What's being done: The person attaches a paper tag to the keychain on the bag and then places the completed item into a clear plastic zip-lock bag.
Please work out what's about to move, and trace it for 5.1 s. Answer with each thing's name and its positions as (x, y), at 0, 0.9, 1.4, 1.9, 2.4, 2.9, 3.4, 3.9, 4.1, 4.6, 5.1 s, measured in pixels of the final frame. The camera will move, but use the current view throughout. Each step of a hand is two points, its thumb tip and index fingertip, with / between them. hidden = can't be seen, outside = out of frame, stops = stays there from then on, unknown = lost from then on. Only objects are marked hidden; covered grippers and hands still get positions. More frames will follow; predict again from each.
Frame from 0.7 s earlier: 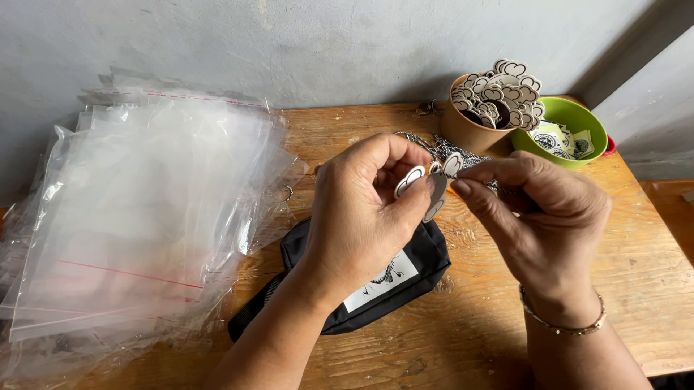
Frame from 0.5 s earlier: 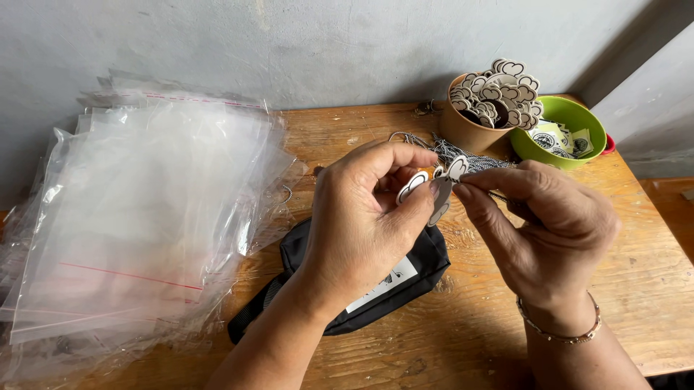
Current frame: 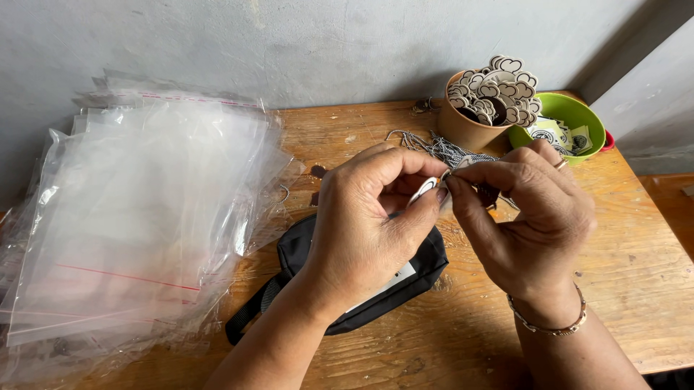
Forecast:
skull-and-crossbones paper tag: (434, 191) (426, 223) (430, 218) (399, 153) (408, 235) (409, 214) (410, 219) (397, 209) (403, 218) (428, 225) (452, 232)
short thin ball chain: (449, 175) (431, 187) (431, 177) (421, 167) (417, 186) (430, 179) (426, 172) (412, 169) (416, 170) hidden hidden
left hand: (437, 187)/(445, 175) (422, 182)/(440, 165) (424, 172)/(425, 158) (375, 149)/(388, 139) (410, 153)/(411, 136) (426, 182)/(426, 137) (425, 195)/(423, 145) (409, 179)/(406, 147) (414, 183)/(410, 151) (402, 148)/(402, 121) (392, 161)/(383, 171)
right hand: (454, 169)/(459, 184) (436, 188)/(439, 186) (432, 182)/(442, 179) (442, 180)/(432, 160) (425, 182)/(420, 178) (433, 166)/(434, 167) (433, 161)/(429, 155) (421, 158)/(417, 163) (421, 158)/(423, 166) (408, 171)/(399, 166) (433, 206)/(435, 216)

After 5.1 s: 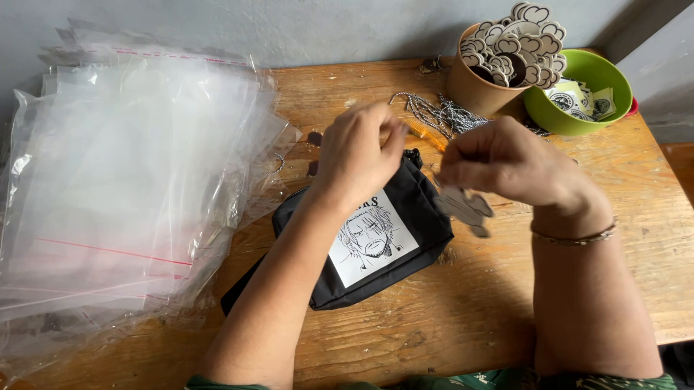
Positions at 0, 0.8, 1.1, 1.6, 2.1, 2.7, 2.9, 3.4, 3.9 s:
skull-and-crossbones paper tag: (463, 206) (464, 207) (455, 196) (442, 232) (429, 237) hidden hidden hidden hidden
black pouch with white portrait print: (365, 236) (369, 238) (365, 230) (357, 240) (360, 240) (359, 241) (359, 242) stops
short thin ball chain: hidden (419, 188) (413, 172) hidden hidden hidden hidden hidden hidden
left hand: (399, 126)/(389, 138) (409, 184)/(397, 162) (399, 166)/(390, 149) (393, 161)/(382, 162) (396, 157)/(383, 139) (386, 160)/(380, 164) (392, 164)/(382, 153) (380, 160)/(374, 159) (382, 163)/(388, 161)
right hand: (443, 176)/(445, 187) (425, 191)/(430, 189) (430, 174)/(431, 173) (392, 221)/(402, 219) (392, 220)/(402, 221) (398, 220)/(404, 221) stops

